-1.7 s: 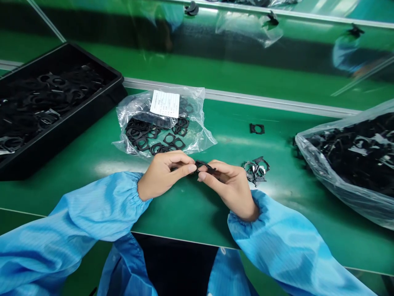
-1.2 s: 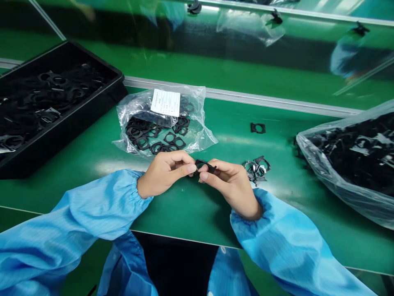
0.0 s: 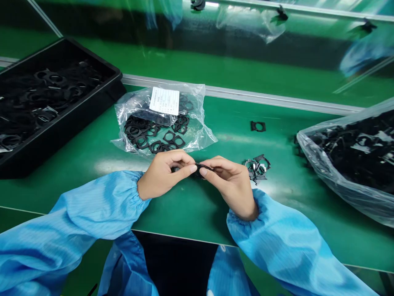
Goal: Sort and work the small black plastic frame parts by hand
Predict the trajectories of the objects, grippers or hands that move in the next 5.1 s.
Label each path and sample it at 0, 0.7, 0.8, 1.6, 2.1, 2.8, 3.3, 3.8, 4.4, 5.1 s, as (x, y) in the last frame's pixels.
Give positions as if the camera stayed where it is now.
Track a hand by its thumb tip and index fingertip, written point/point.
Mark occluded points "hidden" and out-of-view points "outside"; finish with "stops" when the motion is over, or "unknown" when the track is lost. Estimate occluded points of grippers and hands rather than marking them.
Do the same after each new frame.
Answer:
left hand: (197, 166)/(193, 170) (196, 170)/(194, 170) (197, 170)/(195, 168) (205, 169)/(195, 170) (205, 173)/(195, 170) (202, 166)/(196, 164) (201, 168)/(194, 167) (200, 163)/(193, 165) (200, 164)/(193, 165) (199, 168)/(193, 169)
right hand: (197, 168)/(198, 167) (196, 167)/(197, 166) (197, 166)/(198, 166) (198, 166)/(201, 170) (197, 170)/(202, 171) (199, 165)/(200, 164) (202, 165)/(202, 164) (201, 163)/(202, 164) (200, 161)/(203, 169) (197, 164)/(201, 171)

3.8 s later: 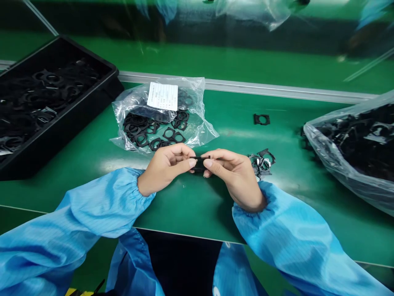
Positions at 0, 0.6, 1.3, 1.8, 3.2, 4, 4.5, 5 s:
left hand: (201, 160)/(194, 162) (201, 161)/(194, 162) (200, 165)/(194, 165) (198, 167)/(191, 167) (201, 167)/(199, 167) (200, 170)/(197, 168) stops
right hand: (202, 160)/(203, 160) (201, 157)/(204, 166) (197, 160)/(202, 168) (197, 161)/(204, 170) (200, 160)/(205, 168) (198, 161)/(204, 167) (198, 161)/(204, 168) (199, 166)/(205, 173)

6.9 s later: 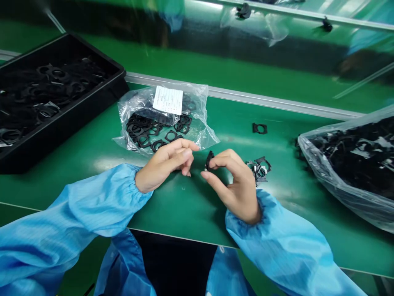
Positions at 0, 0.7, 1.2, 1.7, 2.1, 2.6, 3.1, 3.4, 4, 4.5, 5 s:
black plastic frame with ring insert: (209, 161) (200, 165) (203, 166) (203, 165) (199, 167) (199, 167) (201, 169) (199, 171) (202, 174) (202, 172) (195, 167)
left hand: (198, 151)/(198, 153) (198, 166)/(197, 162) (198, 165)/(199, 164) (198, 166)/(199, 166) (198, 166)/(197, 161) (197, 166)/(198, 168) (196, 164)/(198, 164) (199, 171)/(202, 167) (195, 167)/(199, 170) (197, 169)/(198, 172) (197, 166)/(196, 166)
right hand: (203, 170)/(206, 170) (202, 165)/(203, 168) (202, 167)/(203, 166) (204, 167)/(203, 166) (200, 168)/(202, 171) (200, 168)/(197, 168) (197, 169)/(200, 171) (194, 170)/(197, 178) (194, 175)/(199, 187) (197, 174)/(203, 187) (196, 171)/(192, 175)

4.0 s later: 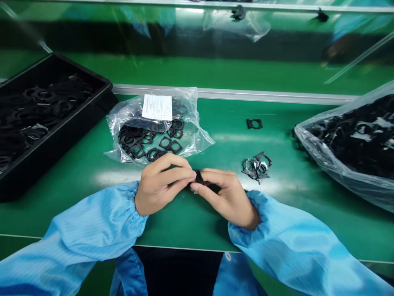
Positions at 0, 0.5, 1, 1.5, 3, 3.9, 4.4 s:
black plastic frame with ring insert: (198, 178) (198, 176) (190, 172) (197, 172) (197, 170) (108, 120) hidden
left hand: (190, 172)/(194, 174) (192, 173)/(193, 177) (192, 170)/(191, 171) (190, 170)/(193, 170) (195, 168)/(196, 172) (104, 117)/(108, 115) unknown
right hand: (190, 180)/(197, 192) (193, 179)/(200, 192) (192, 176)/(189, 180) (199, 170)/(196, 171) (202, 169)/(204, 170) (188, 182)/(189, 175) (234, 159)/(225, 159)

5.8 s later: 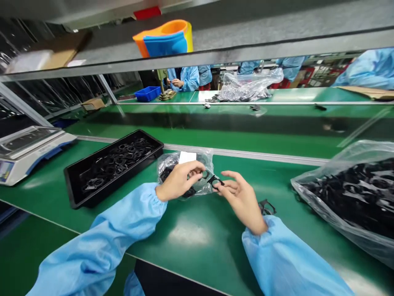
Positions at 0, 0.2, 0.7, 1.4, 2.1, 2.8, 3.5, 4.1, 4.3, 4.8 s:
black rectangular plastic frame: (215, 182) (216, 190) (211, 199) (207, 201) (210, 201) stops
black plastic ring insert: (206, 174) (209, 188) (210, 196) (206, 199) (208, 199) stops
left hand: (201, 175)/(205, 173) (208, 186)/(208, 183) (205, 194)/(206, 194) (206, 194)/(205, 195) (208, 198)/(206, 194) (205, 196)/(204, 193) (206, 198)/(202, 197) (209, 201)/(207, 194) (207, 198)/(206, 195) (207, 200)/(207, 200)
right hand: (217, 184)/(220, 178) (217, 189)/(218, 187) (211, 197)/(212, 194) (208, 202)/(207, 196) (208, 201)/(209, 196) (207, 201)/(207, 197) (205, 205)/(208, 201) (211, 199)/(206, 196) (208, 201)/(208, 194) (210, 201)/(206, 198)

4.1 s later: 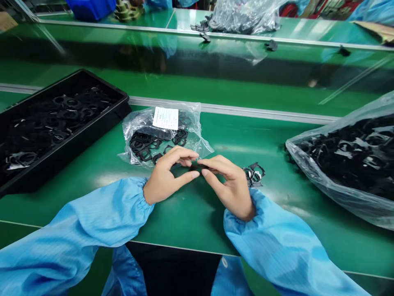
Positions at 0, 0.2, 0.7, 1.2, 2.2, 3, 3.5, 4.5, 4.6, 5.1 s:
left hand: (198, 170)/(196, 161) (196, 167)/(194, 163) (196, 169)/(195, 168) (197, 171)/(197, 171) (198, 163)/(196, 160) (198, 165)/(194, 169) (199, 165)/(192, 171) (201, 165)/(194, 170) (201, 165)/(195, 170) (201, 167)/(192, 172)
right hand: (200, 168)/(194, 164) (197, 171)/(197, 161) (199, 170)/(195, 167) (201, 168)/(203, 170) (202, 167)/(204, 160) (200, 167)/(202, 175) (200, 171)/(205, 181) (199, 171)/(201, 180) stops

